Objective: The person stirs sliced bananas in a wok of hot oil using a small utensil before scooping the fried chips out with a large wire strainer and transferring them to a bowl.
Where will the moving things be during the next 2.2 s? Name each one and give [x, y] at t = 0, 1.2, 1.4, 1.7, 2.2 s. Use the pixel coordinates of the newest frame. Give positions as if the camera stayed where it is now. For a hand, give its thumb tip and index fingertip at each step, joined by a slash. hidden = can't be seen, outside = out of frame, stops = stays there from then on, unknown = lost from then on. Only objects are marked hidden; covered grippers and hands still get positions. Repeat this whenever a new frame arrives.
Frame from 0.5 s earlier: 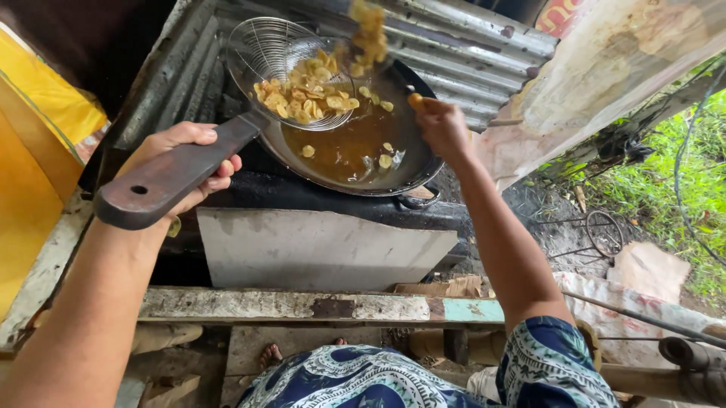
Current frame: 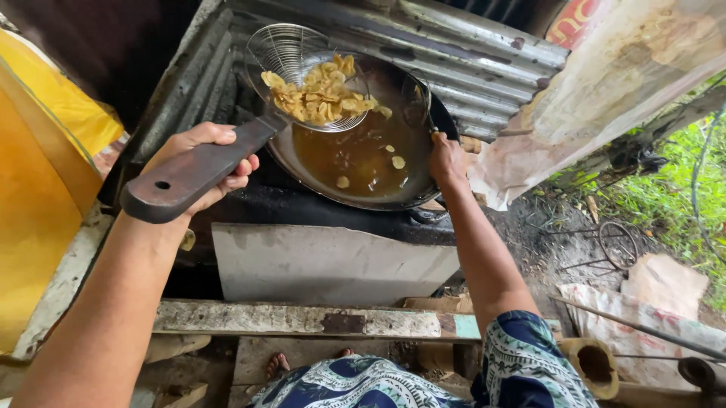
small skimmer with orange handle: [423, 113] [424, 104] [408, 74] [430, 89] [391, 148]
right hand: [437, 144]/[434, 137] [469, 135]/[464, 130] [455, 114]/[456, 107] [455, 133]/[449, 118] [408, 161]/[407, 161]

